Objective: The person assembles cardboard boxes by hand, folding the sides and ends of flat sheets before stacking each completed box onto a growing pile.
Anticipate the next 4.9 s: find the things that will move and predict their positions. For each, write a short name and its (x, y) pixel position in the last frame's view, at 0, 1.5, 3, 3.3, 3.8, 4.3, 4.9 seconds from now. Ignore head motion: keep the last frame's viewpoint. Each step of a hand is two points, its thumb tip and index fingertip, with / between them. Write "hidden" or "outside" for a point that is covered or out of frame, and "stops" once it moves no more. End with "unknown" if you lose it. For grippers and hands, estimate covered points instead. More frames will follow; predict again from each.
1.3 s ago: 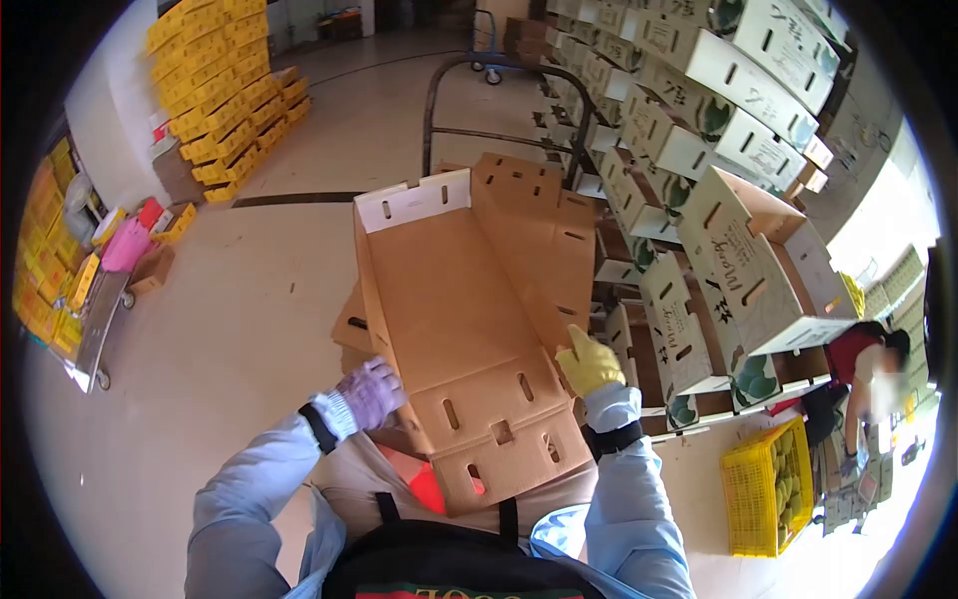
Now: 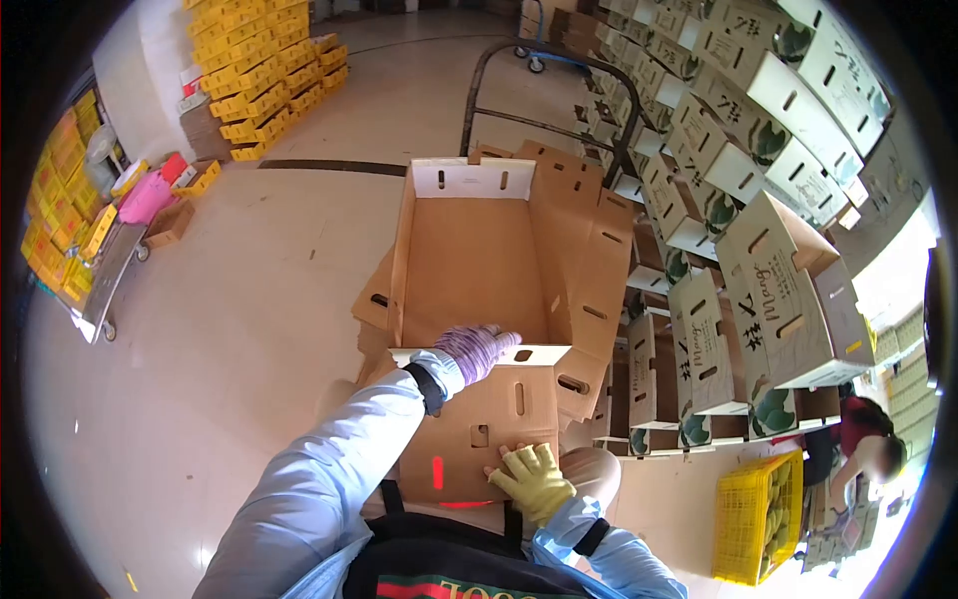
white and brown cardboard mango box: (473, 277) (509, 281) (488, 288) (488, 292) (771, 116) (852, 281) (838, 276)
left hand: (501, 350)/(509, 338) (423, 318)/(399, 307) (391, 396)/(385, 379) (400, 388)/(426, 393) (620, 510)/(657, 451) (526, 458)/(543, 459) (461, 377)/(478, 372)
right hand: (512, 498)/(501, 469) (563, 380)/(589, 354) (403, 408)/(434, 357) (454, 416)/(458, 407) unknown

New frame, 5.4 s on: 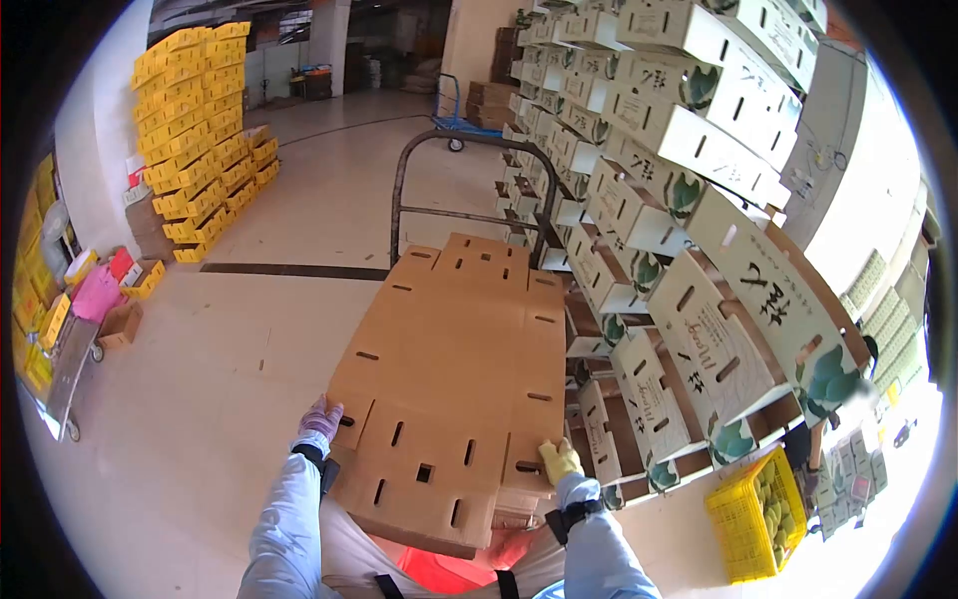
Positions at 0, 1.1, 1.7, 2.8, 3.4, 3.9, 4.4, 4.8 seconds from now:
white and brown cardboard mango box: (449, 374) (457, 405) (462, 391) (448, 384) (431, 374) (441, 370) (414, 372) (442, 419)
left hand: (340, 406)/(320, 393) (387, 478)/(374, 469) (486, 467)/(486, 457) (368, 467)/(332, 442) (417, 513)/(416, 464) (412, 515)/(416, 480) (455, 416)/(460, 406) (461, 547)/(457, 530)
right hand: (544, 444)/(559, 441) (532, 480)/(539, 467) (529, 523)/(547, 489) (502, 466)/(528, 439) (477, 503)/(457, 468) (488, 517)/(495, 492) (502, 541)/(496, 528) (581, 424)/(596, 400)

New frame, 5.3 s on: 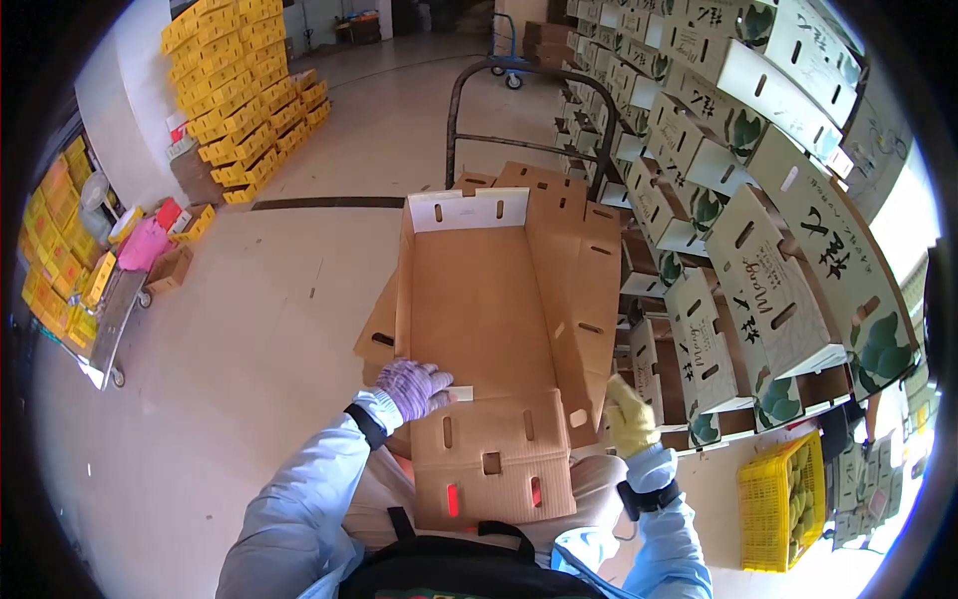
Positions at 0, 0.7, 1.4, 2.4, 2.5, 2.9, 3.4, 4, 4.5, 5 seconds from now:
white and brown cardboard mango box: (479, 322) (479, 302) (482, 295) (472, 307) (482, 312) (489, 311) (526, 316) (510, 320) (704, 135) (854, 196)
left hand: (450, 395)/(439, 377) (509, 376)/(503, 365) (499, 375)/(504, 369) (407, 382)/(371, 351) (413, 376)/(379, 336) (422, 381)/(411, 349) (425, 431)/(438, 405) (437, 411)/(432, 395) (535, 258)/(572, 212) (463, 401)/(470, 379)
right hand: (602, 407)/(600, 383) (568, 424)/(584, 392) (594, 455)/(598, 414) (547, 416)/(582, 380) (544, 434)/(587, 397) (508, 430)/(517, 367) (484, 474)/(480, 436) (556, 436)/(561, 419) (751, 416)/(777, 382) unknown

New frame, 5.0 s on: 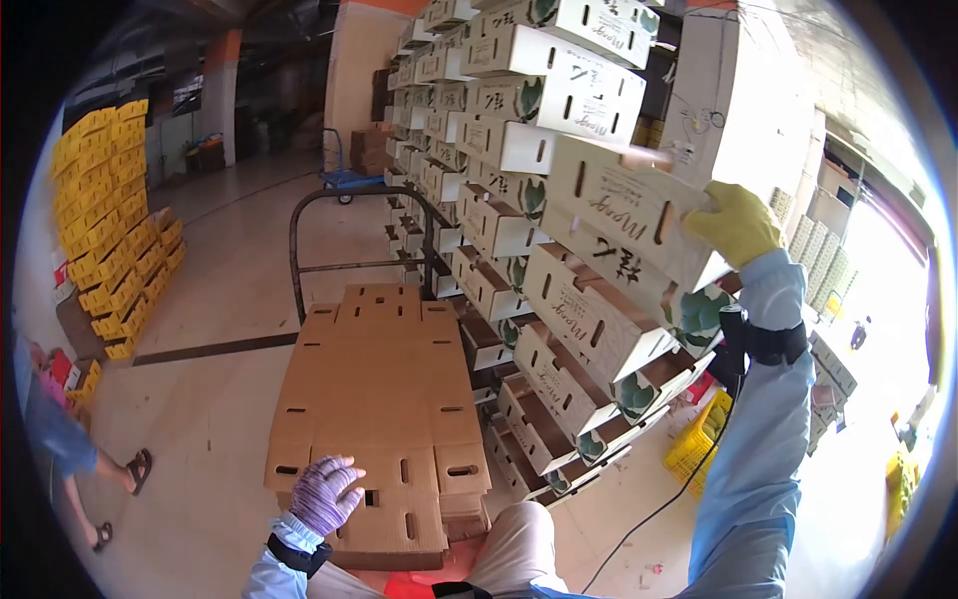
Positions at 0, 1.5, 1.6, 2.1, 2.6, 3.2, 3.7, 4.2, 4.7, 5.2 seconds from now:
white and brown cardboard mango box: (377, 412) (388, 435) (385, 435) (396, 422) (399, 422) (377, 432) (356, 413) (352, 406) (357, 408) (356, 367)
left hand: (360, 493)/(358, 474) (335, 514)/(318, 479) (348, 524)/(351, 494) (375, 491)/(362, 478) (414, 475)/(410, 468) (393, 499)/(397, 497) (284, 492)/(281, 481) (318, 469)/(299, 443) (356, 512)/(351, 474) (358, 546)/(366, 511)
right hand: (696, 214)/(707, 202) (475, 459)/(479, 448) (470, 471)/(464, 455) (453, 466)/(455, 465) (479, 527)/(492, 496) (460, 492)/(453, 460) (423, 477)/(434, 440) (436, 475)/(446, 437) (411, 497)/(388, 462) (423, 528)/(407, 515)

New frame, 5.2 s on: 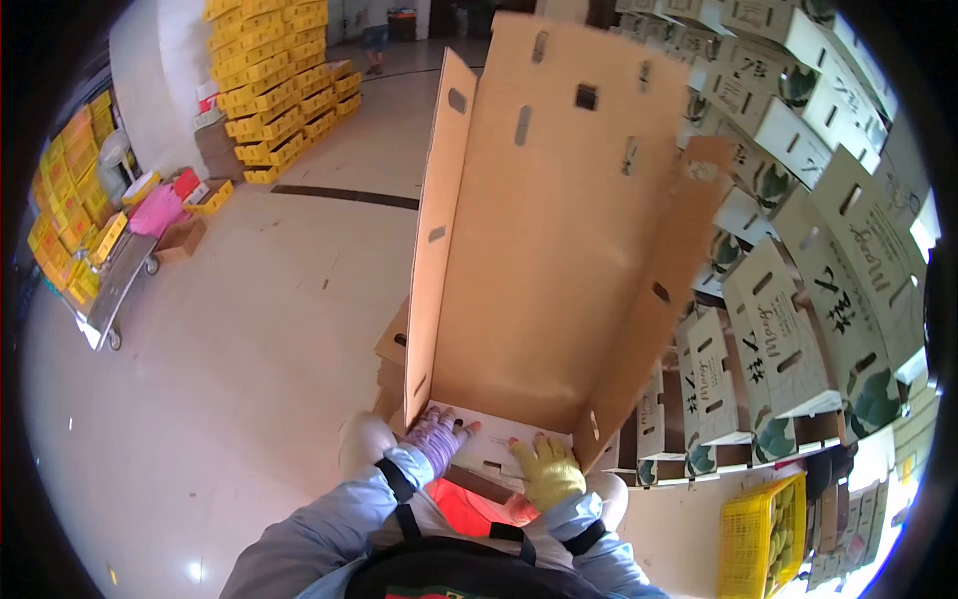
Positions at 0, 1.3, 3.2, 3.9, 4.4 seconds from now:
white and brown cardboard mango box: (539, 270) (502, 351) (509, 345) (514, 335) (539, 337)
left hand: (446, 454)/(475, 423) (454, 421)/(438, 409) (483, 378)/(491, 388) (465, 461)/(476, 432) (457, 488)/(487, 454)
right hand: (527, 469)/(519, 449) (592, 381)/(602, 362) (569, 415)/(584, 394) (531, 408)/(533, 400) (532, 473)/(541, 456)

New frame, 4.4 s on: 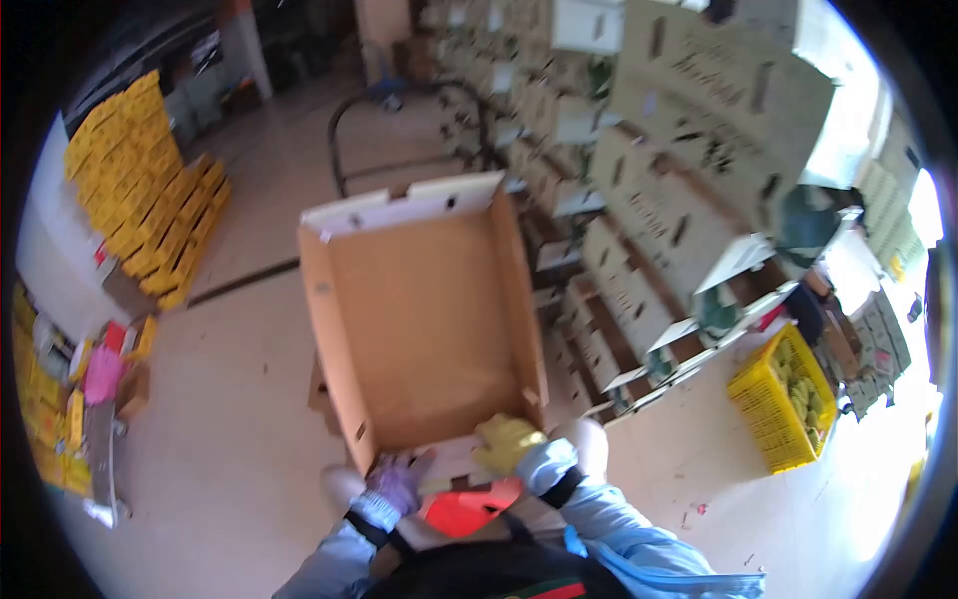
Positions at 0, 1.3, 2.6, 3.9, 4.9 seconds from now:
white and brown cardboard mango box: (424, 329) (468, 404) hidden outside outside
left hand: (420, 497)/(432, 455) (451, 497)/(458, 495) (451, 432)/(469, 426) (445, 428)/(460, 423) (444, 444)/(457, 439)
right hand: (477, 454)/(483, 435) (531, 518)/(536, 508) unknown

